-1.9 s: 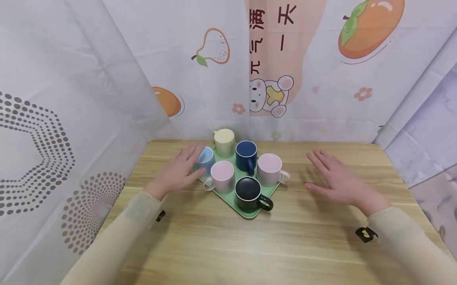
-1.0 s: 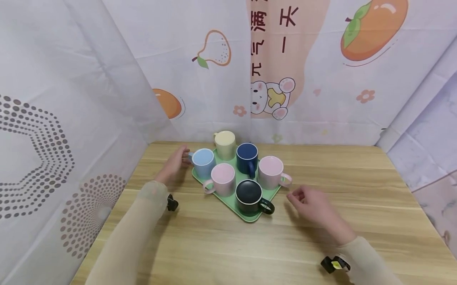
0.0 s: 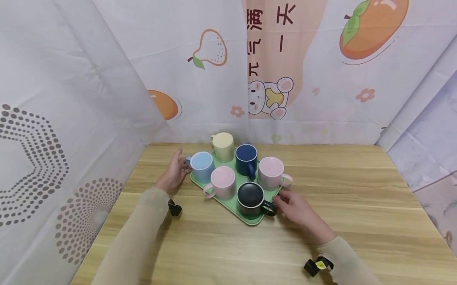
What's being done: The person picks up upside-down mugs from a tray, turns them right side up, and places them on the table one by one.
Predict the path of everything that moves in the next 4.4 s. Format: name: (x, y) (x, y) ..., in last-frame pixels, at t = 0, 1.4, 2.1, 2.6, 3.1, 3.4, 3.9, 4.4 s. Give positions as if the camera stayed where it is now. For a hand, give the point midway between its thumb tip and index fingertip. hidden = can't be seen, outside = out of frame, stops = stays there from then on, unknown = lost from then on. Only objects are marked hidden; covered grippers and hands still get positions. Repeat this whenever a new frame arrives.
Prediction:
green tray: (239, 185) (257, 185) (264, 187) stops
pink mug: (271, 173) (290, 163) (294, 163) stops
pale yellow mug: (224, 146) (232, 153) (235, 159) stops
left hand: (185, 155) (204, 173) (209, 181) (210, 181) (213, 183) (215, 184) (220, 180) (231, 185)
right hand: (273, 202) (301, 182) (309, 180) (309, 181) (308, 181) (309, 181) (316, 179) (323, 162)

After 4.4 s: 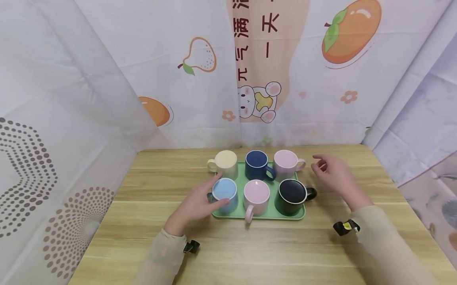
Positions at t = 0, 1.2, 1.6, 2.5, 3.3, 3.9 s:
pink mug: (285, 165) (285, 164) (288, 154) (299, 140) (283, 144) (272, 149)
left hand: (224, 188) (226, 189) (225, 189) (226, 189) (226, 189) (241, 169)
right hand: (312, 162) (304, 165) (307, 152) (293, 160) (274, 172) (264, 178)

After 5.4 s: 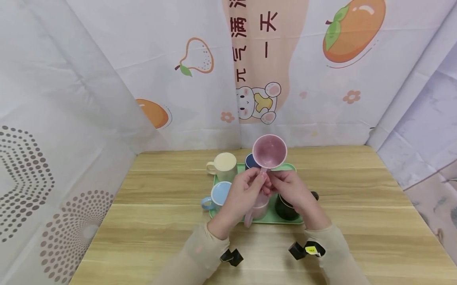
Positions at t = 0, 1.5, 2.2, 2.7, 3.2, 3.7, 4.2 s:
pink mug: (269, 153) (183, 148) (182, 152) (184, 153) stops
left hand: (268, 179) (181, 162) (177, 161) (180, 162) (180, 163) (181, 165) (175, 162)
right hand: (263, 179) (287, 199) stops

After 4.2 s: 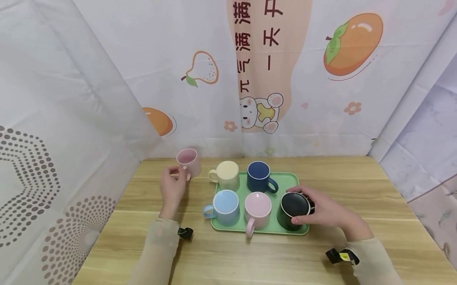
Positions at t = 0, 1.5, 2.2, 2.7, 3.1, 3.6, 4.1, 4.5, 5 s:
pale yellow mug: (228, 175) (228, 175) (228, 177) (227, 177) (222, 173) (208, 164) (199, 161) (190, 164) (194, 162)
left hand: (178, 169) (211, 179) (213, 187) (210, 185) (203, 177) (190, 169) (197, 168) (200, 171) (204, 176)

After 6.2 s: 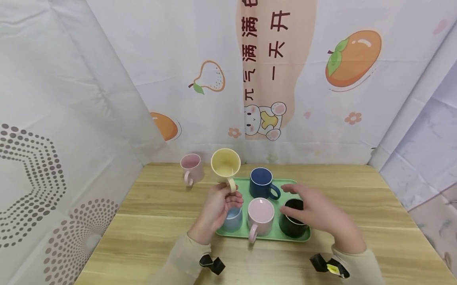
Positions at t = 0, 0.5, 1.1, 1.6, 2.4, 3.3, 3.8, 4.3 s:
pale yellow mug: (226, 165) (239, 170) (243, 170) (247, 170) (249, 169) (264, 162) (285, 156) (298, 155)
left hand: (234, 189) (246, 193) (249, 193) (251, 194) (251, 193) (238, 190) (237, 192) (237, 194)
right hand: (279, 201) (249, 190) (245, 192) (249, 192) (250, 193) (265, 186) (285, 177) (299, 174)

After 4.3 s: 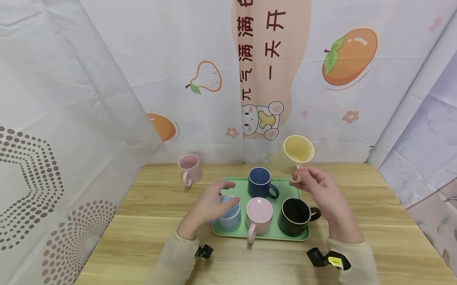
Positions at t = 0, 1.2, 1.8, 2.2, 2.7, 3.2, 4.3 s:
pale yellow mug: (296, 154) (306, 162) (320, 166) stops
left hand: (235, 194) (232, 209) stops
right hand: (296, 174) (307, 175) (324, 177) (327, 178) (330, 178) (331, 180) (329, 172)

